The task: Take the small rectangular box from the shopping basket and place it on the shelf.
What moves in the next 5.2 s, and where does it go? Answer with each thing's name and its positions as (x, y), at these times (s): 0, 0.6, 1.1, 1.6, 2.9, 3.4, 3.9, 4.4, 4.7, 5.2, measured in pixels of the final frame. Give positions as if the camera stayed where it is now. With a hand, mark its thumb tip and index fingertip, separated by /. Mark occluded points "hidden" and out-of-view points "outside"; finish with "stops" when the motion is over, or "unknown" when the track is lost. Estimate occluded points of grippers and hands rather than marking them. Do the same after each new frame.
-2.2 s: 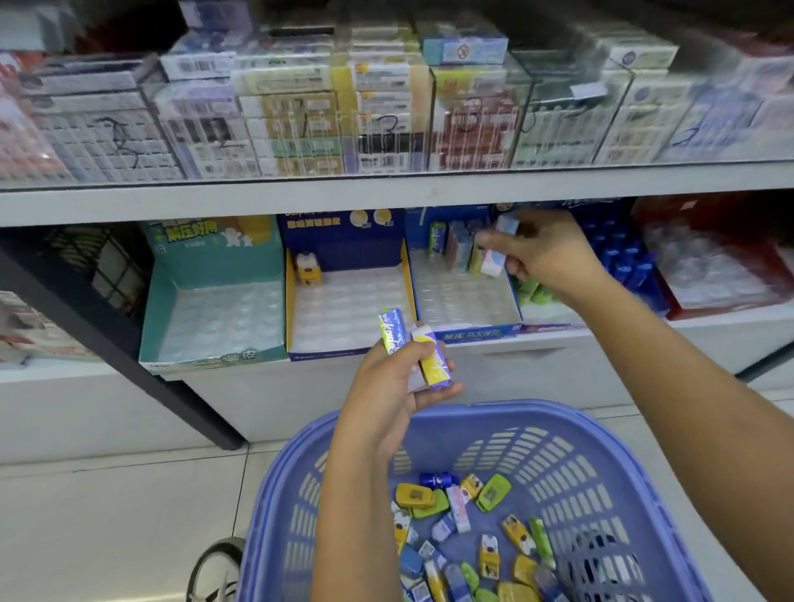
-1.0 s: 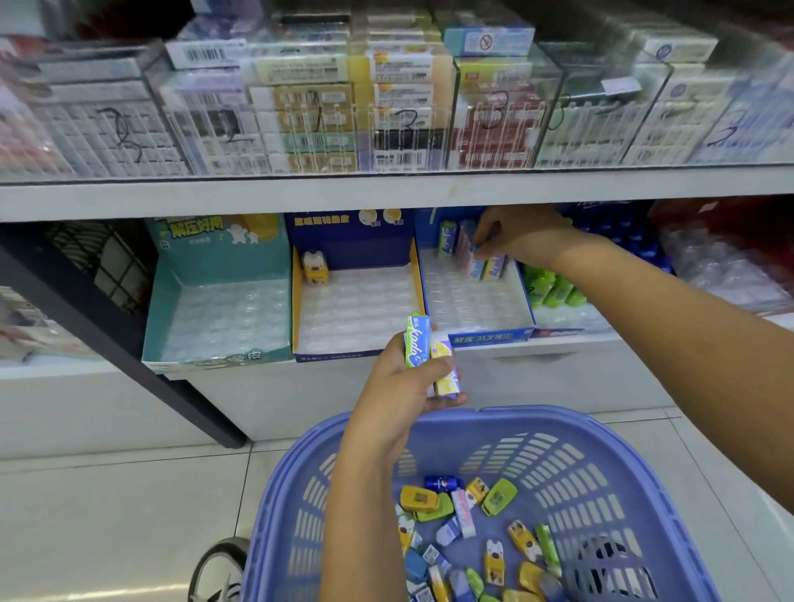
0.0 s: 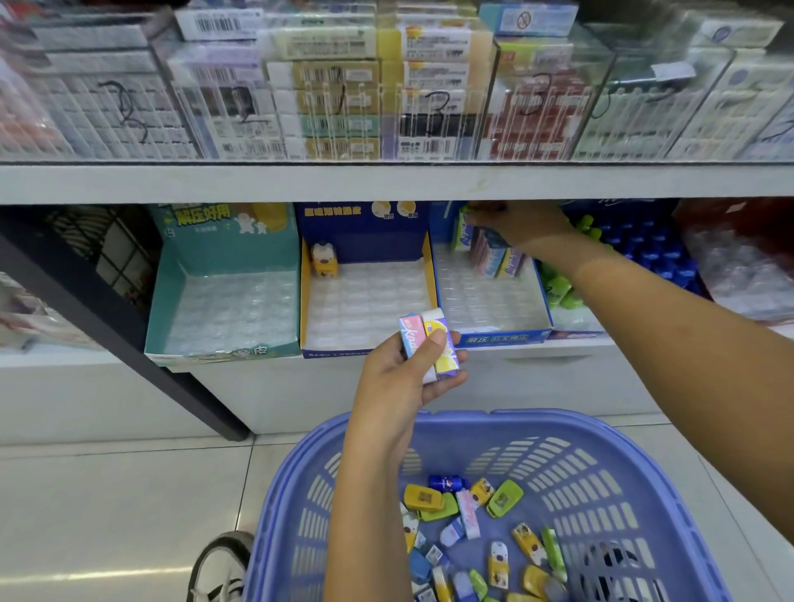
yellow and purple rectangular eraser: (440, 343) (449, 334) (558, 244) (525, 247) (516, 266) stops
pink and blue rectangular eraser: (414, 340) (419, 338) (413, 340) (424, 350) (475, 345) (498, 255) (496, 266) (503, 263) hidden hidden
pink and blue rectangular eraser: hidden hidden hidden hidden hidden (438, 340) (444, 336) (451, 314) (493, 291) (499, 268)
left hand: (439, 330)/(450, 327) (456, 332)/(452, 321) (424, 310)/(446, 333) (417, 326)/(442, 321) (459, 314)/(478, 340) (439, 332)/(458, 322) (445, 333)/(449, 316) (450, 317)/(444, 307) (486, 316)/(468, 295) (512, 371)/(485, 306)
right hand: (461, 214)/(484, 223) (443, 308)/(437, 304) (560, 216)/(553, 243) (527, 243)/(519, 228) (473, 363)/(456, 328) (502, 254)/(502, 241) (488, 252)/(495, 245) (480, 322)/(468, 310) (510, 289)/(514, 273) (511, 260)/(510, 251)

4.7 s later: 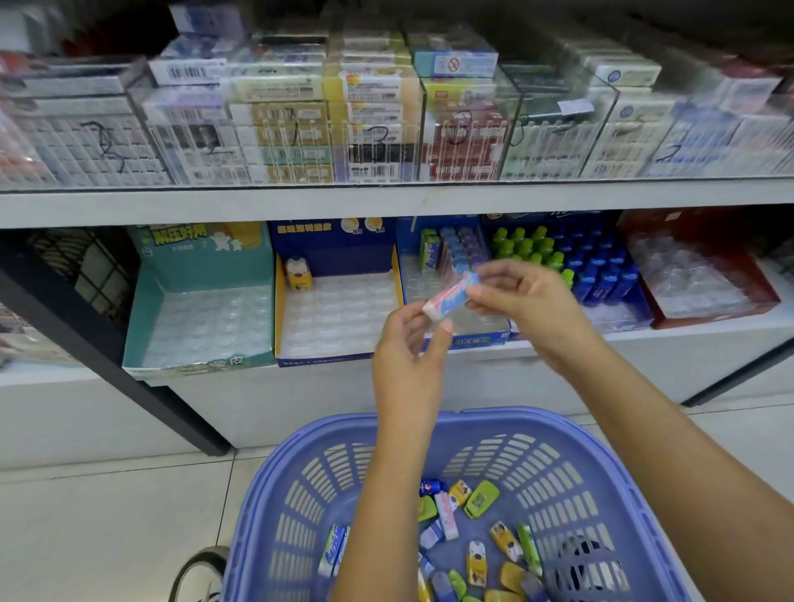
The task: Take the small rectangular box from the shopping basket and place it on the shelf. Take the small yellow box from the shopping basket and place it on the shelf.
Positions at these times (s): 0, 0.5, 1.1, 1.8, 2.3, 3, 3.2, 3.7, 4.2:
pink and blue rectangular eraser: (452, 297) (461, 276) (460, 283) stops
yellow and white cartoon eraser: hidden hidden hidden hidden hidden (485, 530) (480, 493) (497, 388) (351, 281)
yellow rounded eraser case: hidden hidden hidden outside outside (499, 567) (482, 529) (427, 401) (305, 353)
yellow rounded eraser case: hidden hidden hidden hidden hidden (459, 532) (448, 493) (394, 396) (251, 358)
left hand: (446, 320)/(430, 301) (474, 370)/(447, 311) (472, 373)/(452, 316) outside/(433, 565) outside/(436, 566) (499, 559)/(485, 533) (493, 518)/(487, 501) (416, 386)/(423, 391) (283, 333)/(285, 338)
right hand: (467, 294)/(469, 280) (471, 268)/(470, 260) (471, 285)/(463, 268) outside/(490, 507) outside/(499, 591) (459, 545)/(459, 541) (445, 504)/(447, 499) (467, 342)/(455, 369) (320, 281)/(348, 278)

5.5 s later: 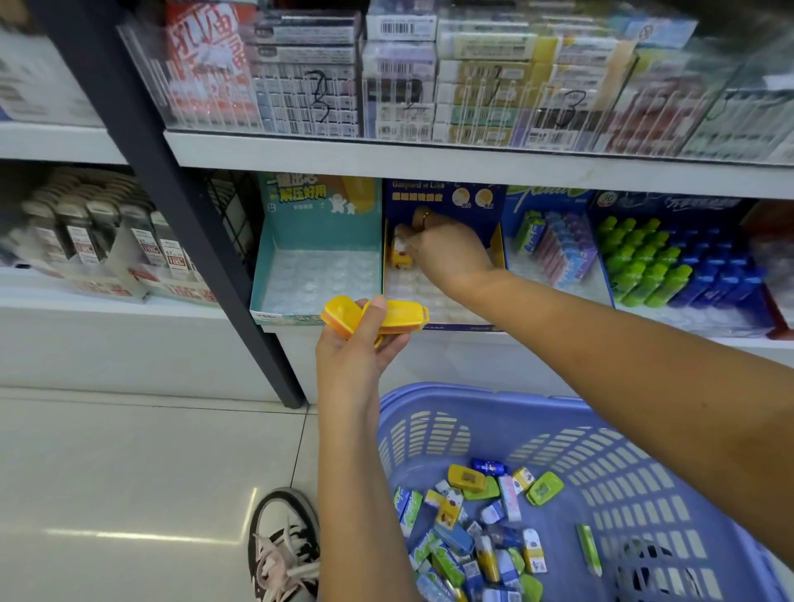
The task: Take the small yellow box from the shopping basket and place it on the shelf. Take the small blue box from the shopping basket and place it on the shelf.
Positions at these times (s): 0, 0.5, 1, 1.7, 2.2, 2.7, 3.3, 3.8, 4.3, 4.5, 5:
yellow rounded eraser case: (399, 317) (435, 323) (388, 230) (337, 241) (336, 231) stops
yellow rounded eraser case: (346, 317) (379, 309) (324, 301) (315, 311) (319, 295) (338, 244) (336, 244) (334, 248) stops
left hand: (378, 297)/(370, 296) (420, 298)/(423, 305) (327, 284)/(345, 301) (312, 288)/(336, 293) (338, 297)/(325, 284) (364, 307)/(348, 288) (362, 307)/(346, 286) (362, 311)/(348, 287) (447, 423)/(452, 433) (480, 489)/(460, 464) (504, 576)/(493, 536)
right hand: (406, 236)/(413, 230) (420, 353)/(408, 295) (368, 219)/(374, 197) (335, 232)/(334, 236) (316, 284)/(295, 264) (347, 241)/(333, 223) (339, 241)/(331, 221) (329, 240)/(319, 226) (500, 466)/(499, 451) (500, 548)/(488, 509) (487, 579)/(493, 510)

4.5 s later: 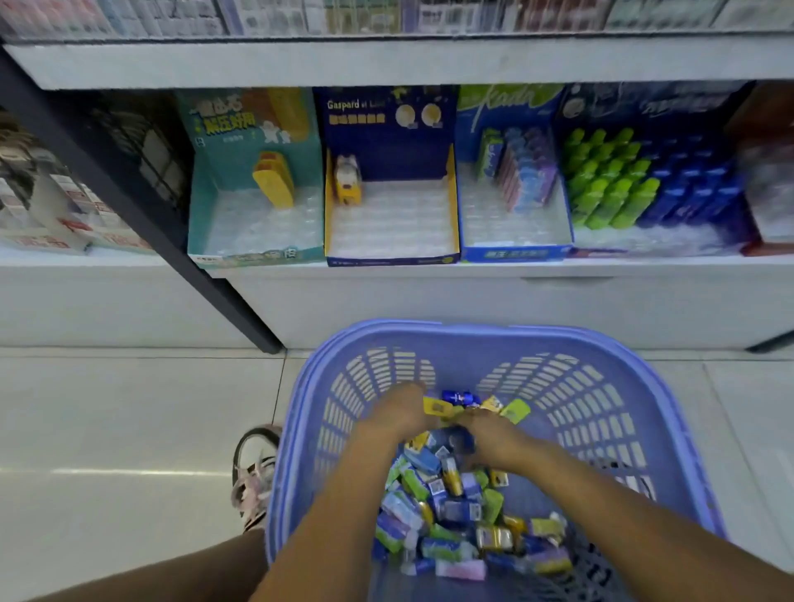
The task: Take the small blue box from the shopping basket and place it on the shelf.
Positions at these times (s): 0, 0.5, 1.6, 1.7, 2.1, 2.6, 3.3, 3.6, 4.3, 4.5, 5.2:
blue eraser with clear cap: hidden hidden (478, 378) (457, 356) (416, 303) (433, 177) (428, 169) (431, 171) hidden hidden (432, 168)
blue eraser with clear cap: hidden hidden (466, 403) (446, 387) (390, 317) (361, 281) (374, 269) (377, 268) (405, 174) (403, 166) (403, 173)
blue eraser with clear cap: hidden hidden hidden hidden (384, 285) (357, 268) (371, 262) (373, 260) (360, 257) (369, 263) (382, 256)
yellow and white cartoon eraser: hidden hidden (441, 414) (433, 397) (348, 310) (338, 294) (344, 287) (343, 288) (331, 283) (336, 287) (342, 283)
left hand: (441, 419)/(426, 398) (467, 494)/(460, 461) (461, 387)/(483, 394) (448, 363)/(477, 362) (380, 281)/(401, 280) (358, 266)/(367, 259) (375, 264)/(385, 259) (373, 261)/(384, 257) (352, 255)/(359, 255) (361, 262)/(367, 269) (374, 265)/(361, 260)
right hand: (462, 470)/(455, 437) (453, 497)/(464, 438) (454, 381)/(451, 391) (434, 359)/(432, 360) (389, 297)/(377, 256) (418, 155)/(427, 184) (435, 162)/(431, 149) (437, 164)/(440, 149) (412, 163)/(411, 147) (410, 158)/(404, 145) (331, 208)/(376, 240)

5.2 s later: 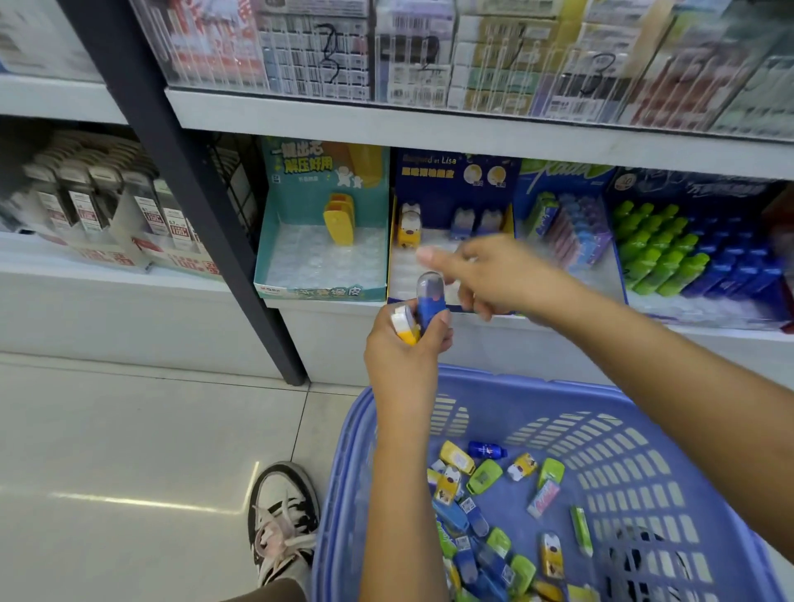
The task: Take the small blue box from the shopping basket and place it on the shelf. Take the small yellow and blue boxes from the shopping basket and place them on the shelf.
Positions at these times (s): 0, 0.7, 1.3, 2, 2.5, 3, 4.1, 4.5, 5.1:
blue eraser with clear cap: (431, 299) (491, 231) hidden hidden hidden (490, 235) stops
yellow and white cartoon eraser: (406, 325) (414, 331) (425, 297) (439, 222) stops
blue eraser with clear cap: hidden hidden hidden hidden hidden hidden (517, 459) (582, 376) (510, 238)
light blue rounded eraser case: (450, 514) (450, 514) (450, 514) (450, 514) (450, 514) hidden (497, 436) (477, 361) (448, 320)
yellow and white cartoon eraser: (448, 485) (448, 485) (448, 485) (448, 485) (448, 485) hidden (465, 415) (440, 353) (410, 313)
yellow and purple rectangular eraser: hidden hidden hidden hidden hidden hidden (471, 447) (456, 380) (429, 349)
left hand: (442, 311)/(430, 305) (400, 287)/(438, 314) (438, 296)/(448, 284) (456, 315)/(435, 278) (444, 321)/(450, 310) (460, 491)/(448, 453) (490, 414)/(500, 421) (462, 338)/(477, 342) (434, 301)/(443, 302)
right hand: (414, 254)/(446, 287) (500, 229)/(504, 215) (444, 253)/(464, 260) (447, 214)/(449, 202) (455, 257)/(463, 240) (446, 514)/(474, 492) (489, 442)/(502, 448) (545, 345)/(522, 326) (503, 220)/(493, 222)

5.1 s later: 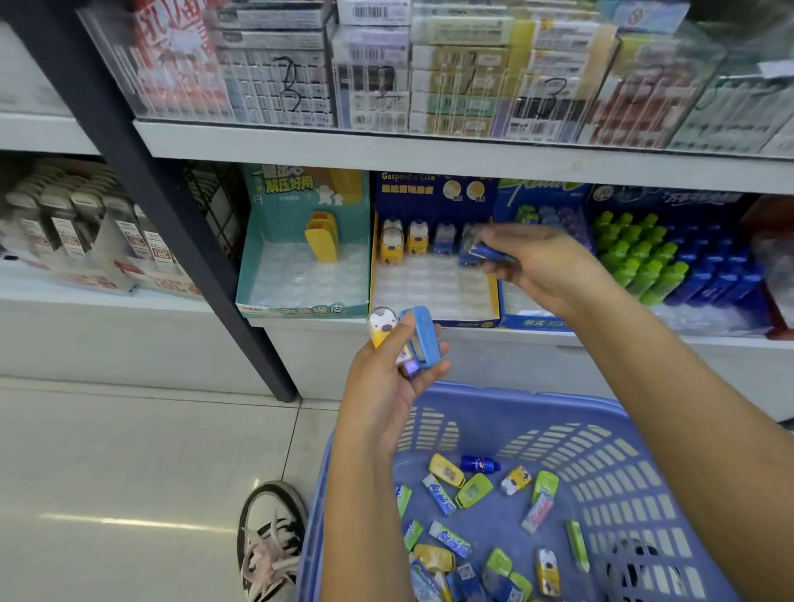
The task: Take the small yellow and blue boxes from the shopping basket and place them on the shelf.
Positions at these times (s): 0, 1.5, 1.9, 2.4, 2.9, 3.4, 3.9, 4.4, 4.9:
blue eraser with clear cap: (489, 252) (445, 249) stops
light blue rounded eraser case: (424, 336) (431, 336) (366, 218) (355, 233) stops
yellow and white cartoon eraser: (386, 330) (388, 329) (303, 334) (311, 332) (349, 329) (438, 249) (417, 244) stops
yellow and purple rectangular eraser: (408, 365) (411, 367) (332, 363) (336, 364) (333, 340) (383, 337) (385, 330) (414, 328) (574, 271)
left hand: (412, 317)/(422, 317) (417, 313)/(437, 313) (324, 305)/(335, 321) (328, 321)/(343, 328) (378, 327)/(366, 338) (382, 318)/(403, 328) (398, 332)/(404, 314) (410, 314)/(422, 319) (507, 316)/(521, 314)
right hand: (480, 235)/(471, 236) (425, 333)/(412, 305) (375, 212)/(366, 191) (359, 215)/(360, 212) (354, 252)/(346, 244) (438, 246)/(450, 233) (423, 239)/(430, 230) (463, 333)/(442, 302) (578, 273)/(591, 255)

